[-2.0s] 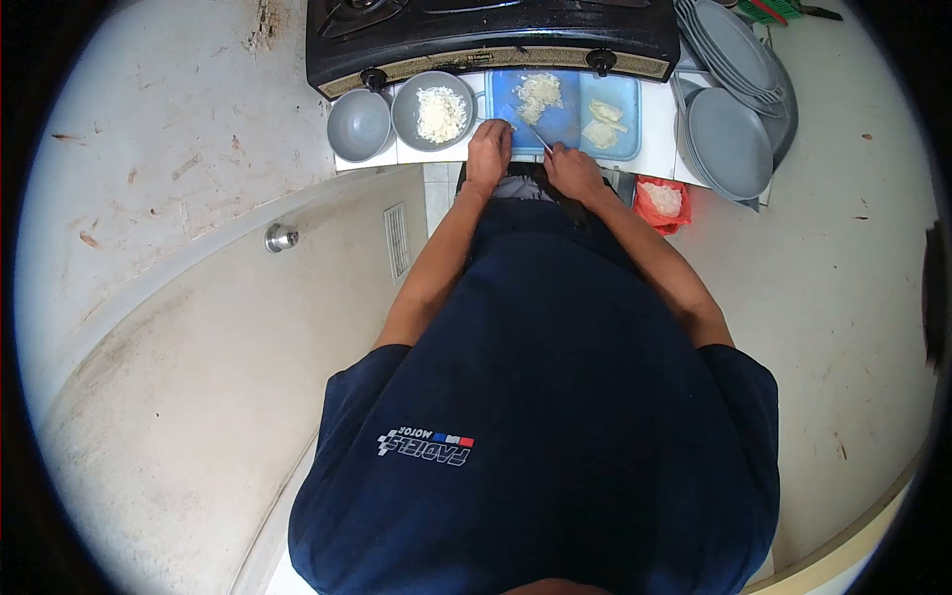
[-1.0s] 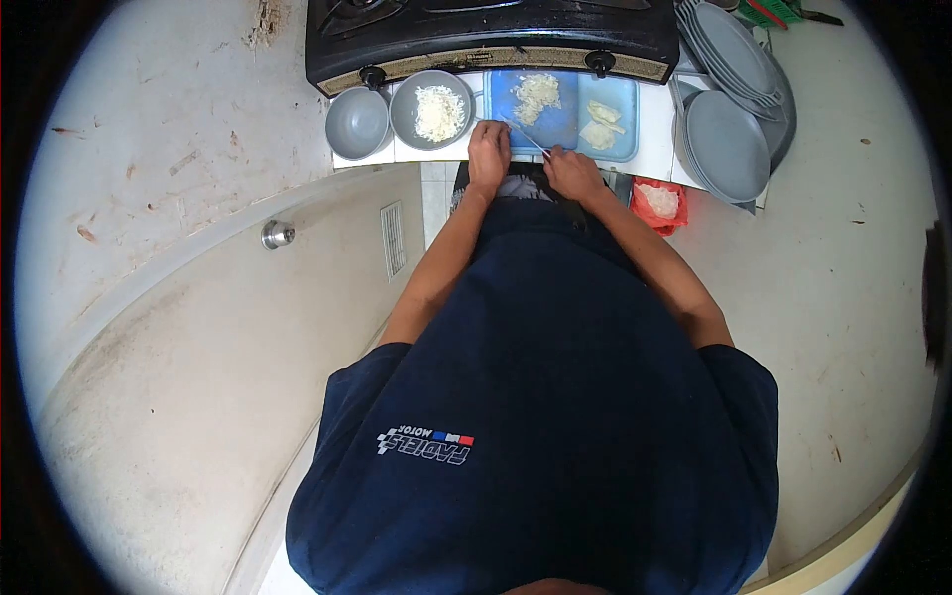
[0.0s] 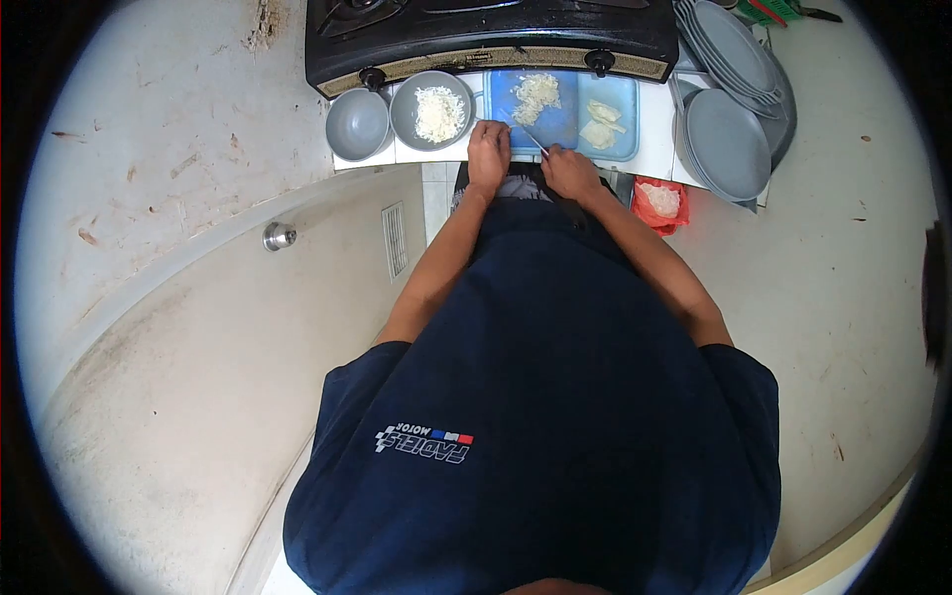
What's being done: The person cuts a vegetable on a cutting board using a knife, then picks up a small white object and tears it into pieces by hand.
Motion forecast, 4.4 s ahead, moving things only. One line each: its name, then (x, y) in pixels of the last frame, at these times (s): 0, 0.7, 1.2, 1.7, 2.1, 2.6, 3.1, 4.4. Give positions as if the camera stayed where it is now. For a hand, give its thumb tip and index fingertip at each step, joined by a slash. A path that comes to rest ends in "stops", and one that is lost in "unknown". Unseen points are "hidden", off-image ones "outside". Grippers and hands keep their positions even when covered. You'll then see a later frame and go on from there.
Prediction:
knife with red handle: (538, 144) (529, 145) (534, 146) (547, 121) (555, 117) (564, 131) (558, 140) (579, 235)
left hand: (504, 132)/(506, 128) (504, 133)/(506, 128) (497, 129)/(499, 121) (497, 137)/(497, 121) (537, 147)/(561, 107) (509, 122)/(542, 87) (520, 156)/(568, 121) (593, 146)/(611, 142)
right hand: (542, 160)/(555, 159) (535, 157)/(548, 157) (542, 159)/(554, 157) (544, 129)/(560, 130) (561, 135)/(574, 129) (566, 155)/(583, 156) (564, 134)/(542, 153) (589, 236)/(563, 235)

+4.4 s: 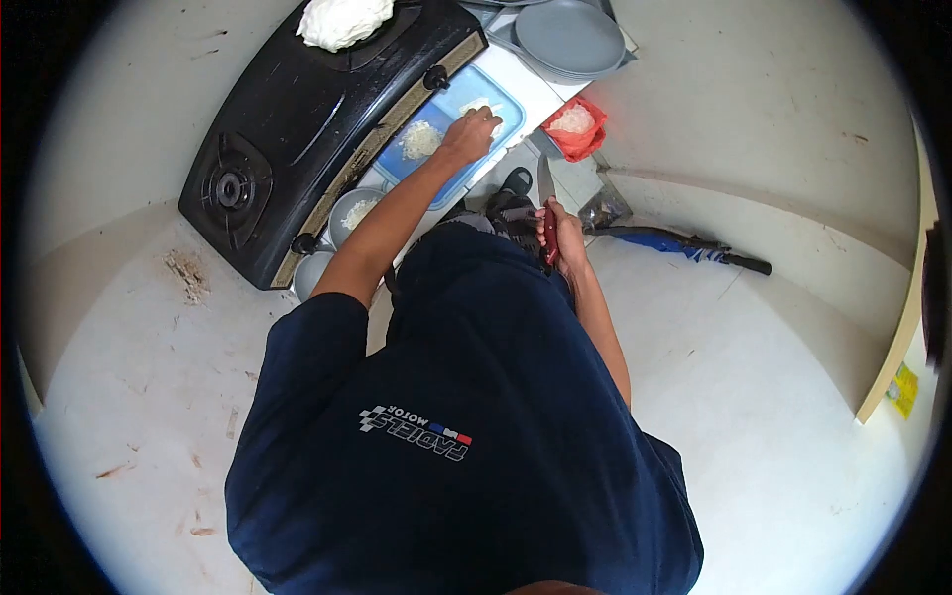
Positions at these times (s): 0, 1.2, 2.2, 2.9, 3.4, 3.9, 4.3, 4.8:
knife with red handle: (547, 205) (534, 162) (514, 136) (479, 119) stops
small white cabbage leaf piece: (492, 128) (486, 122) (473, 115) (424, 151) (451, 148) (432, 154) (431, 165) (435, 177)
left hand: (492, 139)/(500, 123) (478, 133)/(477, 118) (458, 117)/(462, 116) (415, 149)/(420, 145) (449, 151)/(446, 140) (430, 154)/(428, 145) (428, 159)/(427, 146) (434, 171)/(433, 161)
right hand: (554, 199)/(538, 216) (536, 169)/(528, 189) (515, 154)/(523, 159) (485, 148)/(496, 135) (463, 155)/(460, 142) (451, 157)/(452, 147) (450, 164)/(453, 155) (452, 168)/(452, 161)

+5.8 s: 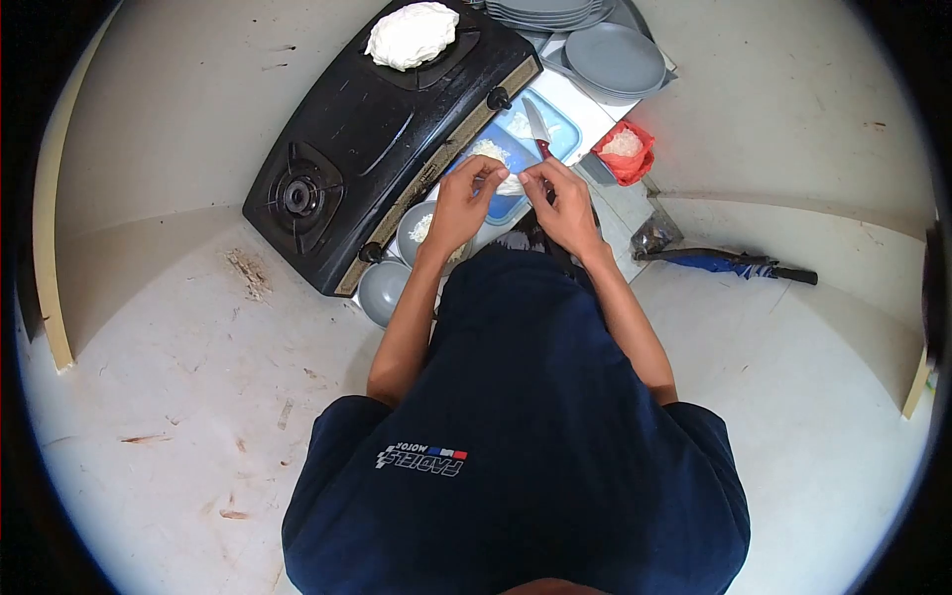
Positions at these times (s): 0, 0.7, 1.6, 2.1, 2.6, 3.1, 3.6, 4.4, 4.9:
knife with red handle: (540, 137) (540, 137) (540, 137) (540, 137) (540, 137) (540, 137) (540, 137) (541, 138) (545, 186)
left hand: (504, 173)/(503, 172) (502, 176)/(499, 178) (508, 184)/(501, 177) (509, 180)/(505, 165) (512, 182)/(512, 167) (510, 187)/(514, 171) (504, 176)/(504, 171) (505, 196)/(502, 190) (504, 196)/(503, 195)
right hand: (524, 179)/(529, 179) (518, 185)/(522, 178) (523, 183)/(524, 187) (523, 184)/(523, 185) (522, 187)/(526, 179) (527, 186)/(516, 206) (517, 193)/(512, 195) (546, 169)/(556, 149) (552, 201)/(559, 198)

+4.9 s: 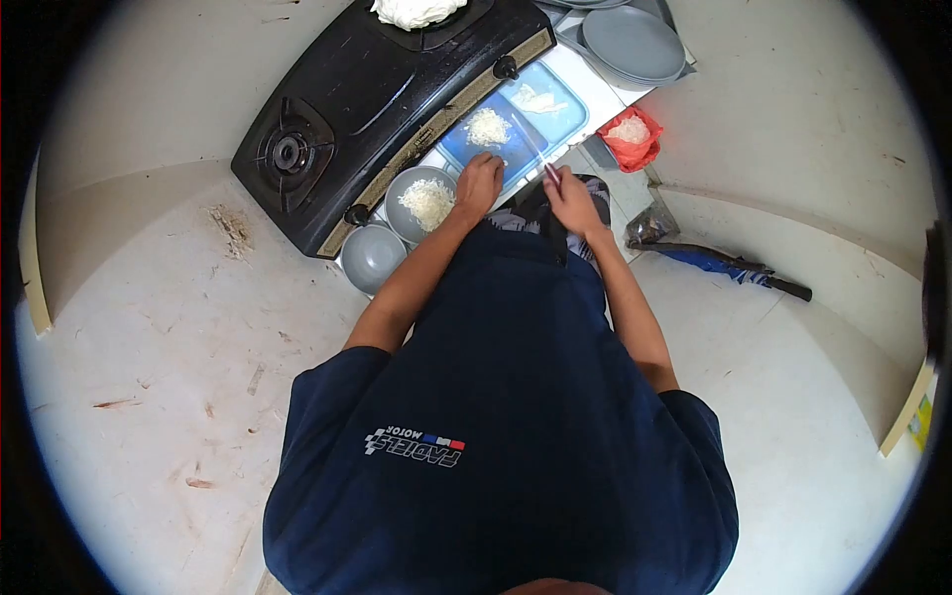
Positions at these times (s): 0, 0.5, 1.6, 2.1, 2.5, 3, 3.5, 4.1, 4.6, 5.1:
knife with red handle: (544, 162) (532, 189) (531, 188) (526, 184) (530, 187) (519, 178) (516, 177) stops
right hand: (550, 178)/(558, 176) (538, 206)/(549, 205) (537, 205)/(550, 203) (531, 201)/(544, 198) (537, 202)/(550, 199) (526, 191)/(538, 186) (523, 190)/(536, 187) (533, 185)/(544, 176) (526, 184)/(535, 178) (526, 182)/(537, 176)

